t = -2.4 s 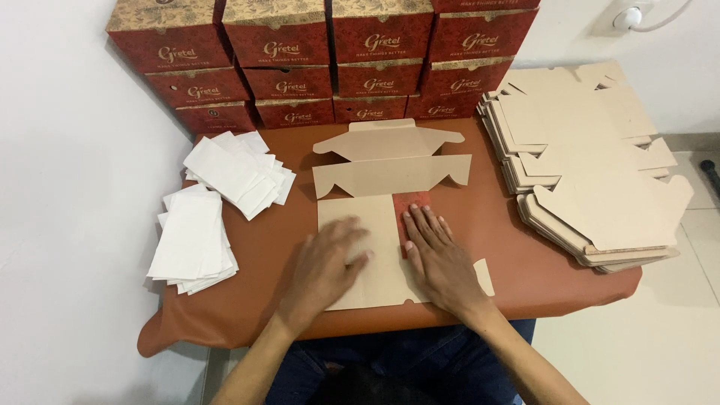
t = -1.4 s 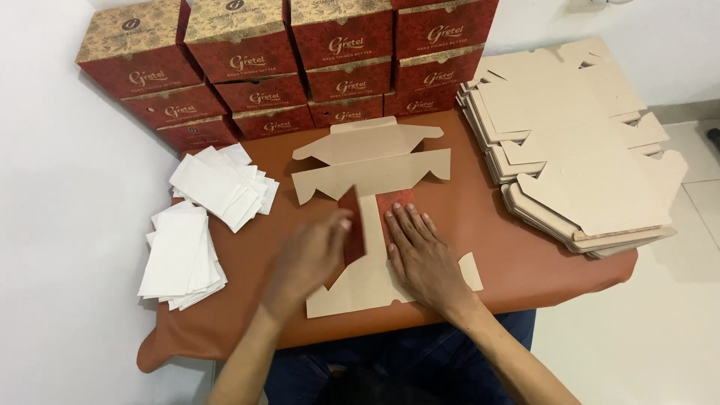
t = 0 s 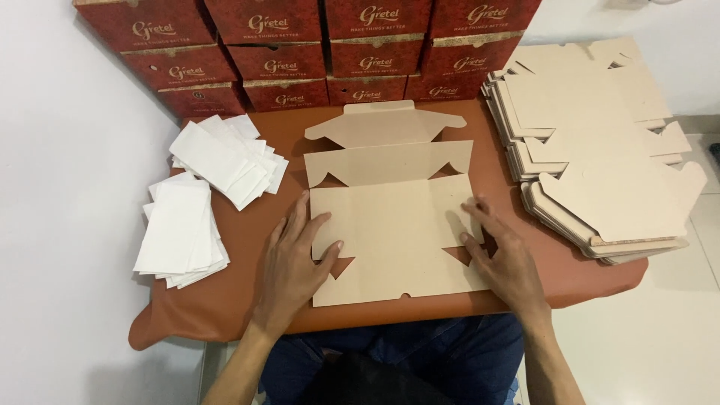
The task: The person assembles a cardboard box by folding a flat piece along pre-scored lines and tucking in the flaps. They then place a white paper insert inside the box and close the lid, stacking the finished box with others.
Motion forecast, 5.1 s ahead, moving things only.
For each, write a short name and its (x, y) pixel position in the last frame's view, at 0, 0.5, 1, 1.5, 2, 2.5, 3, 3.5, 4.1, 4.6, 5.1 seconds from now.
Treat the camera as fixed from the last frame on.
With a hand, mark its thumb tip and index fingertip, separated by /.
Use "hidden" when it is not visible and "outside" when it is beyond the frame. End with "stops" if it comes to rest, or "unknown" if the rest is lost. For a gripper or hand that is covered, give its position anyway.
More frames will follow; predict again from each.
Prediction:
red and gold folding cardboard box: (390, 208) (388, 206) (395, 218) (437, 198) (447, 199) (444, 181) (443, 181) (447, 181) (446, 180) (446, 176) (442, 174)
left hand: (340, 244)/(327, 218) (325, 246)/(329, 212) (319, 244)/(332, 203) (340, 173)/(394, 155) (345, 216)/(381, 201) (361, 255)/(370, 252) (370, 225)/(378, 208) (387, 228)/(394, 215) (392, 229)/(395, 220) stops
right hand: (461, 236)/(462, 204) (476, 207)/(488, 186) (474, 149)/(459, 142) (520, 235)/(531, 192) (478, 282)/(470, 243) (429, 228)/(423, 225) (414, 218)/(404, 213) (417, 221)/(406, 218) (506, 239)/(462, 211) (464, 216)/(467, 209) (458, 212)/(459, 206)

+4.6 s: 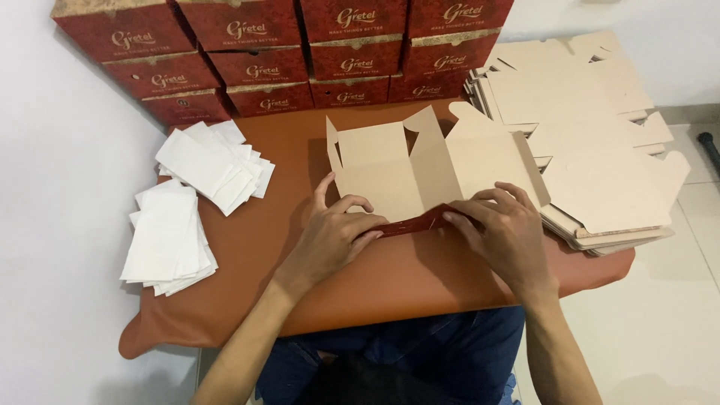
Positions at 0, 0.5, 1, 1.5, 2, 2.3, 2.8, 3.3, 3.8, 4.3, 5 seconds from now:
red and gold folding cardboard box: (431, 175) (426, 174) (426, 175) (422, 174) (412, 172) (407, 172) (405, 173) (382, 184) (367, 210) (353, 198) (352, 173)
left hand: (380, 231)/(386, 223) (381, 232)/(386, 223) (381, 231)/(387, 223) (382, 233)/(387, 224) (381, 230)/(387, 221) (381, 231)/(387, 220) (378, 233)/(385, 218) (376, 252)/(377, 220) (329, 233)/(350, 224) (384, 260)/(384, 247) (393, 250)/(395, 198)
right hand: (450, 215)/(453, 208) (444, 211)/(444, 205) (429, 219)/(443, 217) (418, 225)/(421, 225) (412, 223)/(419, 227) (407, 229)/(414, 223) (399, 224)/(400, 221) (401, 227)/(413, 229) (423, 178)/(401, 178) (397, 141)/(390, 139) (446, 197)/(433, 208)

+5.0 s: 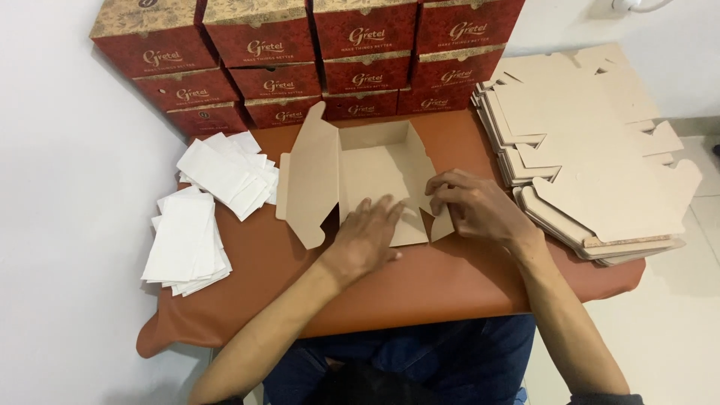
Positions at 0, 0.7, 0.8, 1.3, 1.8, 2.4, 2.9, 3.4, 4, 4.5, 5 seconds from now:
red and gold folding cardboard box: (360, 180) (359, 171) (358, 172) (356, 171) (352, 171) (353, 170) (350, 166) (353, 166) (356, 165) (355, 166) (363, 179)
left hand: (399, 256)/(402, 205) (380, 207)/(377, 202) (380, 207)/(378, 199) (375, 209)/(375, 197) (376, 211)/(375, 197) (321, 228)/(374, 198) (358, 206)/(363, 189) (362, 199)/(364, 192) (370, 205)/(368, 198) (370, 206)/(372, 201) (370, 226)/(375, 228)
right hand: (452, 204)/(439, 215) (418, 190)/(432, 184) (417, 187)/(431, 184) (410, 191)/(423, 187) (404, 197)/(412, 188) (403, 198)/(407, 188) (401, 204)/(411, 194) (397, 206)/(407, 194) (397, 204)/(403, 192) (398, 203)/(406, 192) (412, 155)/(412, 142)

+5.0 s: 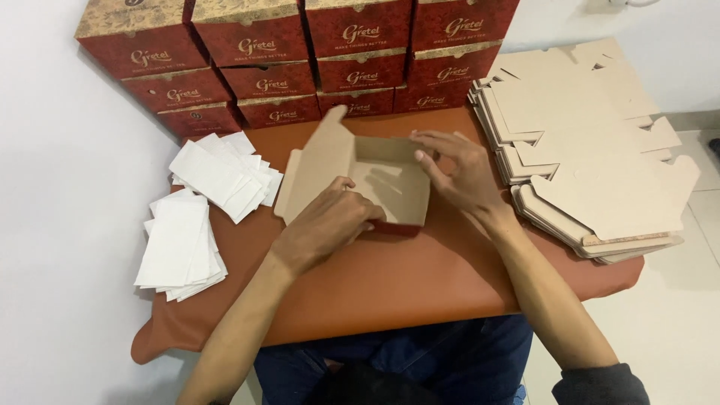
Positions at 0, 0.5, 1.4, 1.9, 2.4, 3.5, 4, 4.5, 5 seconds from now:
red and gold folding cardboard box: (360, 180) (369, 189) (378, 182) (381, 175) stops
white folded paper insert: (205, 170) (205, 170) (205, 170) (205, 170) (215, 167) (242, 161) (384, 162) (379, 182) (363, 170)
left hand: (368, 227)/(373, 230) (369, 233)/(375, 235) (318, 204)/(337, 196) (322, 193)/(355, 176) (196, 163)/(187, 151) (254, 147)/(253, 132) (350, 157)/(349, 134) (347, 170)/(352, 152) (316, 129)/(316, 132)
right hand: (410, 154)/(409, 141) (416, 163)/(405, 156) (425, 199)/(425, 190) (416, 179)/(429, 142) (260, 175)/(263, 169) (317, 135)/(307, 114) (415, 137)/(409, 129) (412, 155)/(408, 139) (433, 121)/(436, 116)

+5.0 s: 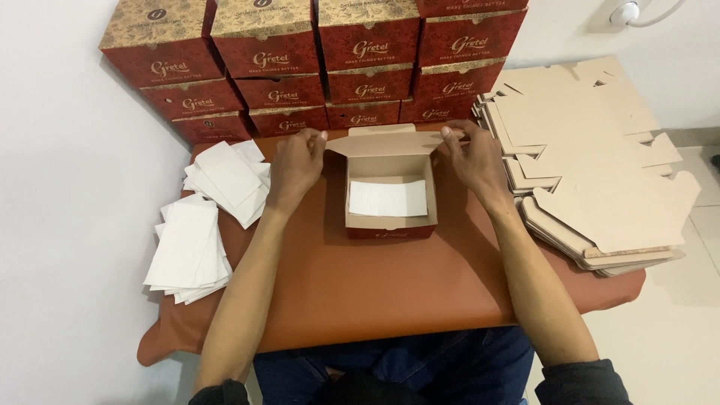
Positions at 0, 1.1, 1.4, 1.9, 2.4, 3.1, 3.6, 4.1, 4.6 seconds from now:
red and gold folding cardboard box: (388, 186) (382, 160) (387, 160) (390, 168) stops
left hand: (324, 138)/(324, 141) (331, 154)/(331, 114) (330, 160)/(334, 117) (346, 166)/(343, 128) (351, 178)/(345, 138) (356, 168)/(344, 132) (351, 166)/(338, 135) (360, 181)/(345, 144) (338, 191)/(360, 155)
right hand: (438, 133)/(441, 128) (443, 145)/(444, 116) (442, 149)/(439, 107) (438, 156)/(423, 125) (435, 171)/(419, 132) (432, 168)/(416, 131) (432, 171)/(414, 133) (436, 170)/(414, 129) (427, 181)/(408, 142)

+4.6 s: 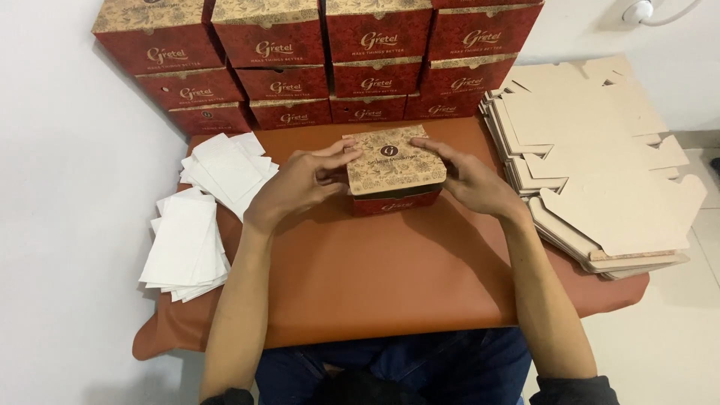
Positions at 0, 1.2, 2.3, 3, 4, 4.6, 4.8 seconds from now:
left hand: (340, 189)/(363, 152) (363, 204)/(370, 168) (364, 195)/(369, 171) (360, 197)/(368, 173) (387, 194)/(385, 146) (357, 216)/(365, 152) (356, 212)/(367, 154)
right hand: (432, 180)/(413, 139) (419, 189)/(406, 153) (417, 194)/(405, 155) (411, 198)/(402, 159) (390, 179)/(390, 143) (398, 206)/(397, 150) (397, 205)/(392, 149)

